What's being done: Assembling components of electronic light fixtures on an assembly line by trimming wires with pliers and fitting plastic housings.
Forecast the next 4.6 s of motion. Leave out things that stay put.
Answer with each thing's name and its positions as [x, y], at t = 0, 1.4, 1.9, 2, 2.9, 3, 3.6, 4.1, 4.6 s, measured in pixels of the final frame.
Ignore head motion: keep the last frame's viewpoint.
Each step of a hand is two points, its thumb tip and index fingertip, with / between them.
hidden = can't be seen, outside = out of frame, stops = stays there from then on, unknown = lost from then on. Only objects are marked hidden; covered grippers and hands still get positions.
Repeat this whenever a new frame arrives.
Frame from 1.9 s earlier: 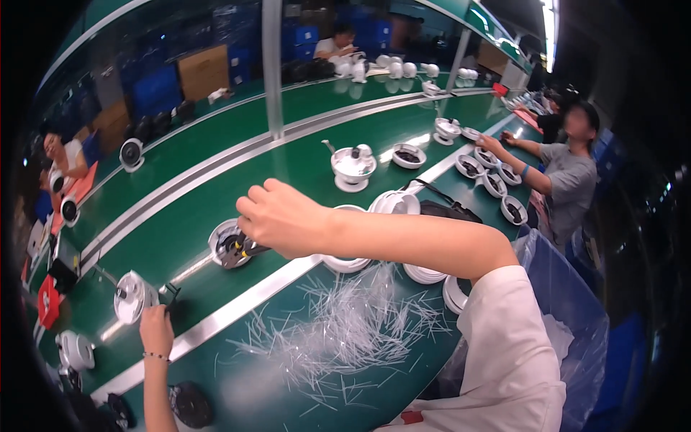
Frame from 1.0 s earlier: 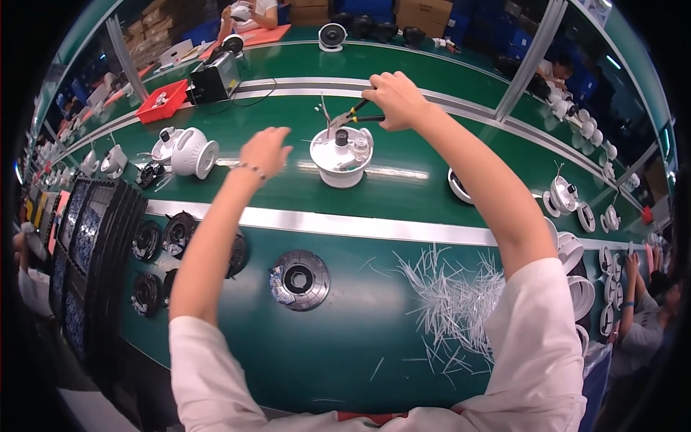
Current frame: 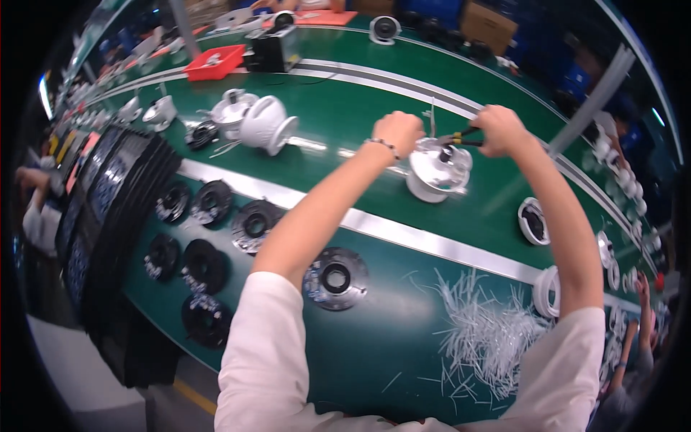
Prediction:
black and yellow cutting pliers: [459, 138] [380, 111] [382, 117] [385, 122] [408, 136] [408, 140] [446, 110] [404, 98] [396, 124]
white fixture housing with wires: [267, 124] [364, 159] [385, 165] [388, 166] [412, 176] [418, 177] [518, 238] stops
white fixture housing with wires: [232, 111] [232, 111] [232, 111] [232, 111] [232, 111] [232, 111] [232, 111] [232, 111] [361, 142]
left hand: [417, 135]/[414, 135] [339, 161]/[324, 156] [347, 162]/[349, 157] [352, 166]/[354, 160] [369, 155]/[365, 150] [371, 153]/[365, 149] [427, 202]/[443, 184] [411, 203]/[419, 199] [351, 131]/[352, 126]
right hand: [485, 146]/[478, 131] [417, 115]/[399, 93] [416, 114]/[394, 98] [421, 118]/[400, 103] [443, 136]/[423, 120] [441, 139]/[421, 123] [475, 126]/[463, 104] [438, 110]/[424, 85] [425, 133]/[424, 120]

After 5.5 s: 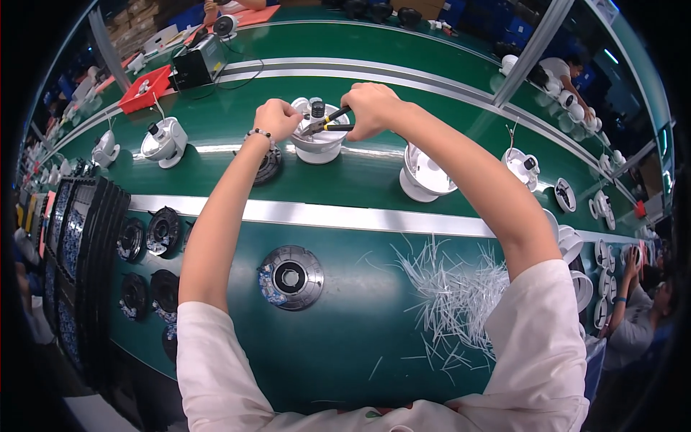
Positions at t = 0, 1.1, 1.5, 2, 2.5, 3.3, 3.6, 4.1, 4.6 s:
black and yellow cutting pliers: [327, 123] [354, 69] [333, 79] [348, 74] [366, 123] [459, 352] [395, 381] hidden hidden
white fixture housing with wires: [317, 134] [387, 127] stops
white fixture housing with wires: [164, 141] [164, 141] [164, 141] [192, 136] [294, 160] [316, 132] [317, 129] [451, 193] [451, 193]
black round plate with circuit board: [268, 165] [277, 175] [234, 286] stops
left hand: [300, 119]/[294, 119] [277, 198]/[270, 187] [238, 204]/[217, 212] [200, 142]/[207, 135] [274, 197]/[287, 165] [304, 147]/[317, 138] [308, 127]/[319, 133] [497, 420]/[503, 372] [539, 401]/[529, 398]
right hand: [356, 135]/[352, 113] [391, 91]/[390, 66] [375, 98]/[371, 69] [394, 104]/[389, 68] [405, 141]/[402, 104] [437, 361]/[456, 333] [380, 385]/[400, 361] outside outside

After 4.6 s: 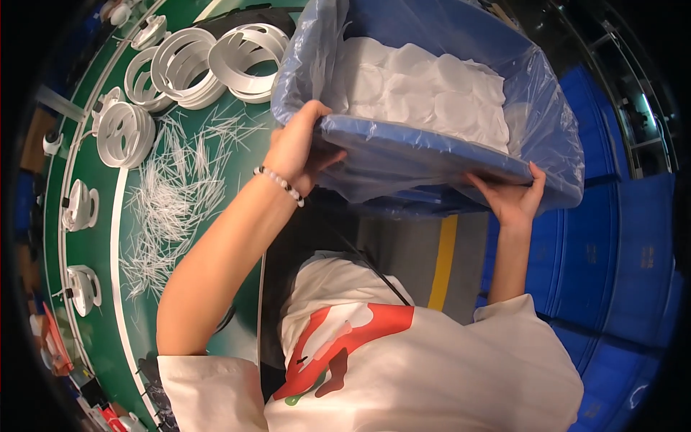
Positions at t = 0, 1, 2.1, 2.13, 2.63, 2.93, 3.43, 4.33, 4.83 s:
blue bin with plastic liner: [426, 103] [436, 89] [424, 80] stops
left hand: [324, 105]/[330, 116] [339, 86]/[326, 105] [278, 399]/[289, 402] [283, 398]/[293, 402] [276, 391]/[283, 390] [248, 401]/[240, 403] [196, 368]/[183, 373] [204, 356]/[193, 356] [194, 367]/[179, 368]
right hand: [532, 162]/[495, 151] [531, 152]/[496, 144] [306, 273]/[312, 280] [306, 275]/[312, 281] [319, 269]/[323, 270] [330, 216]/[330, 216] [257, 267]/[235, 245] [262, 321]/[204, 313] [249, 319]/[215, 318]

